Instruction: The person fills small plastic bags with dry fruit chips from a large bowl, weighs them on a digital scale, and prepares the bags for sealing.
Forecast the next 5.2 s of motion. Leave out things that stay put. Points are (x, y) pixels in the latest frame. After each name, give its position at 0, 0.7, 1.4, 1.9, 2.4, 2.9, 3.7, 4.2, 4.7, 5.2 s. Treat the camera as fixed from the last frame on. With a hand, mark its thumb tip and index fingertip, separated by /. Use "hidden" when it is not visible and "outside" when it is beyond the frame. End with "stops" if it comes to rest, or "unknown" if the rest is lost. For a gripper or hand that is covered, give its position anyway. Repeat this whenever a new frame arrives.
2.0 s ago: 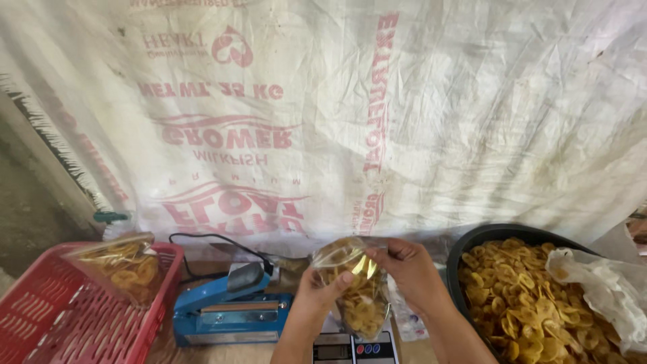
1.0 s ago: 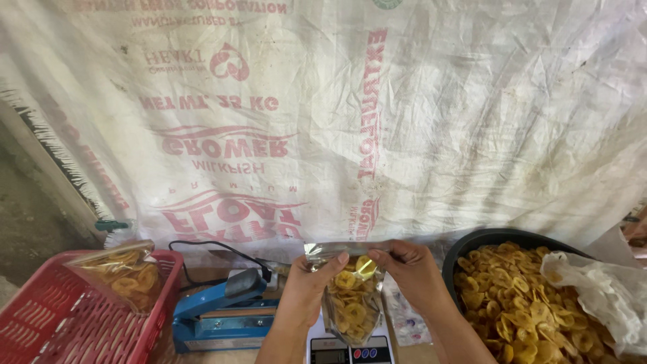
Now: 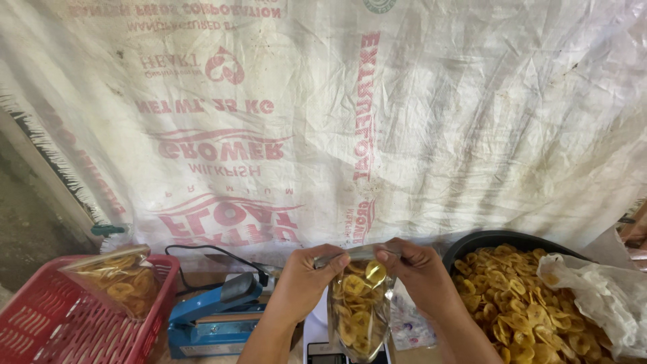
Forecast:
clear pouch filled with banana chips: (360, 301) (366, 305) (368, 306) (367, 301) (366, 311) (374, 285) (364, 300) (365, 291) (361, 284) (353, 278)
left hand: (349, 257)/(352, 260) (356, 265)/(360, 265) (360, 271)/(359, 262) (346, 261)/(352, 259) (329, 251)/(344, 260) (369, 299)/(365, 285) (335, 265)/(354, 266) (335, 254)/(344, 256) (355, 266)/(358, 257) (354, 269)/(354, 256)
right hand: (381, 254)/(372, 255) (380, 270)/(378, 265) (386, 268)/(382, 268) (389, 263)/(383, 258) (401, 253)/(387, 256) (421, 240)/(406, 240) (390, 254)/(380, 254) (392, 253)/(382, 250) (385, 252)/(381, 251) (376, 254)/(374, 251)

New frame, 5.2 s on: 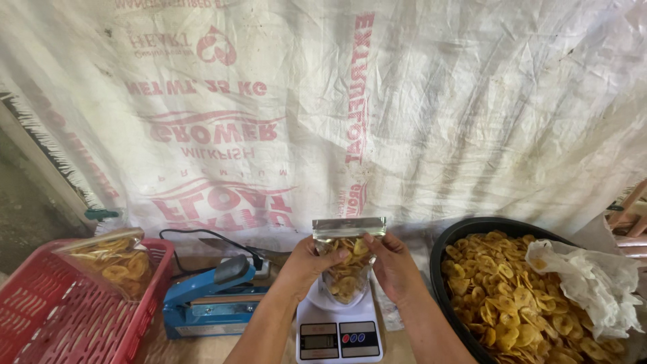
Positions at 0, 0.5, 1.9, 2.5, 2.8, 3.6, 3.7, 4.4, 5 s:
clear pouch filled with banana chips: (347, 261) (347, 258) (265, 347) (241, 341) (230, 340) (225, 342) stops
left hand: (348, 252)/(347, 240) (343, 255)/(336, 219) (220, 327)/(225, 319) (226, 348)/(223, 330) (216, 338)/(219, 328) (208, 339)/(217, 327) (208, 339)/(217, 327) (209, 347)/(213, 338) (206, 341)/(211, 333)
right hand: (370, 238)/(368, 235) (378, 238)/(374, 225) (287, 313)/(281, 320) (272, 269)/(269, 249) (225, 281)/(213, 263) (246, 287)/(235, 277) (247, 288)/(236, 277) stops

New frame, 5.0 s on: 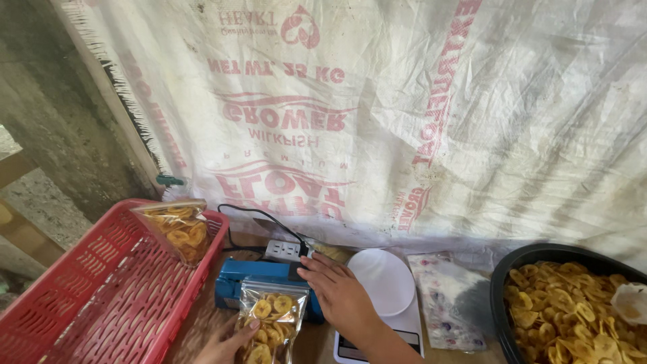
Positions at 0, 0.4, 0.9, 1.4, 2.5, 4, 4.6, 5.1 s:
clear pouch filled with banana chips: (270, 324) (269, 324) (270, 324) (268, 321) (271, 323) (90, 227) (127, 230) (136, 228)
left hand: (255, 321)/(258, 313) (254, 328)/(253, 324) (250, 324)/(254, 309) (255, 332)/(256, 311) (260, 337)/(263, 317) (96, 237)/(86, 226) (100, 228)/(98, 218) (359, 257)/(365, 247)
right hand: (309, 285)/(302, 272) (308, 288)/(301, 271) (309, 287)/(303, 272) (311, 283)/(303, 267) (303, 290)/(295, 275) (377, 285)/(368, 274) (377, 285)/(369, 277) (398, 282)/(392, 270)

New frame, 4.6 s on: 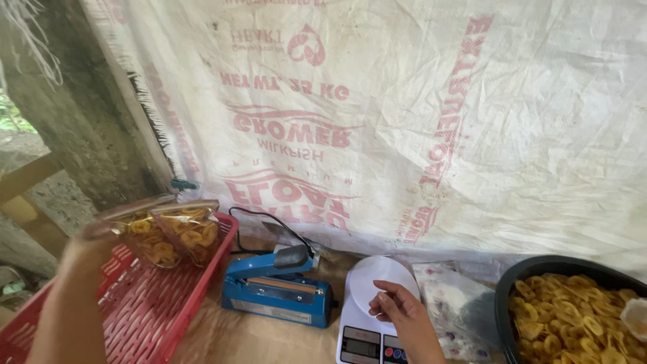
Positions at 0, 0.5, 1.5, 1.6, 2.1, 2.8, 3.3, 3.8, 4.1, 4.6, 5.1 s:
empty silver foil pouch: hidden hidden (407, 326) (395, 343) (371, 321) (375, 303) (402, 270) (400, 278) (408, 274) (409, 269) (417, 280)
empty silver foil pouch: hidden hidden (446, 249) (432, 233) (328, 215) (294, 237) stops
left hand: (120, 237)/(118, 226) (365, 269)/(371, 258) (394, 330)/(391, 312) (371, 326)/(370, 314) (337, 311)/(344, 307) (345, 287)/(353, 289) (363, 278)/(362, 271) (350, 272)/(347, 268) (366, 275)/(350, 280) (365, 283)/(364, 269) (350, 291)/(369, 276)
right hand: (383, 297)/(376, 288) (404, 295)/(398, 282) (454, 261)/(444, 258) (449, 233)/(439, 228) (354, 221)/(348, 221) (403, 271)/(400, 256) (454, 280)/(450, 274) (443, 294)/(438, 280) (452, 281)/(445, 277) (449, 285)/(448, 281) (484, 301)/(474, 278)

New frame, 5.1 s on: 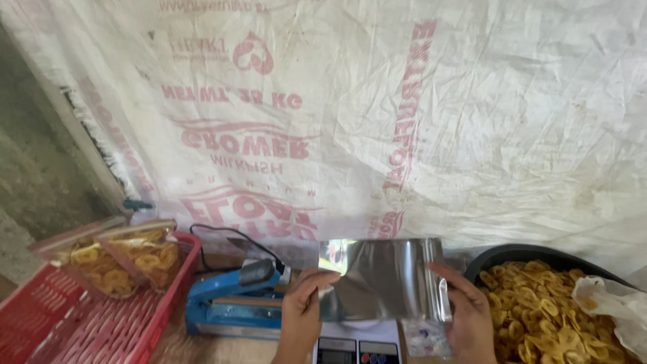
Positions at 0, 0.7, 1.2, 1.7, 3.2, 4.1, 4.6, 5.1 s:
empty silver foil pouch: (382, 280) (360, 279) (349, 292) (353, 279) (352, 288) (356, 288) (347, 288) (366, 280)
left hand: (317, 298)/(335, 281) (351, 297)/(353, 295) (353, 296)/(347, 299) (354, 301)/(347, 291) (349, 296)/(352, 290) (352, 297)/(352, 302) (344, 297)/(343, 297) (357, 298)/(347, 267)
right hand: (446, 294)/(436, 272) (362, 316)/(368, 271) (359, 315)/(357, 278) (368, 307)/(364, 278) (369, 301)/(361, 286) (380, 299)/(379, 289) (367, 324)/(357, 287) (385, 292)/(387, 275)

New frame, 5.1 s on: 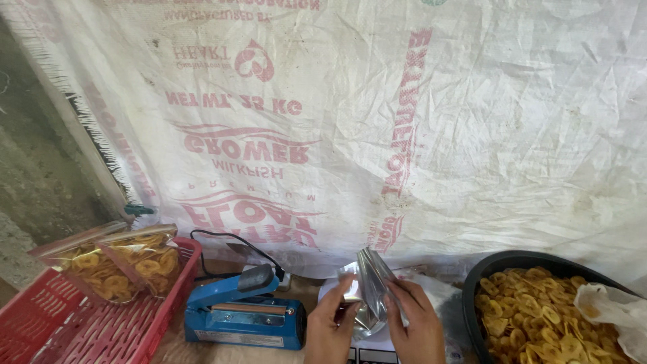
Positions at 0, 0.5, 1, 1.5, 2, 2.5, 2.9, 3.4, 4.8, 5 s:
empty silver foil pouch: (368, 288) (368, 291) (379, 293) (380, 281) (383, 280) (375, 288) (376, 294) (387, 293) (421, 290) (421, 290)
left hand: (359, 306)/(350, 275) (377, 322)/(357, 277) (355, 317)/(364, 302) (328, 301)/(335, 284) (336, 295)/(332, 283) (325, 288)/(326, 287) (324, 285)/(321, 289) (328, 286)/(331, 292) (429, 327)/(423, 263) (419, 317)/(412, 249)
right hand: (387, 300)/(389, 283) (378, 316)/(379, 295) (387, 308)/(388, 293) (426, 289)/(433, 281) (425, 295)/(429, 292) (420, 307)/(419, 301) (429, 307)/(424, 302) (440, 317)/(438, 316) (539, 319)/(527, 297) (547, 353)/(546, 332)

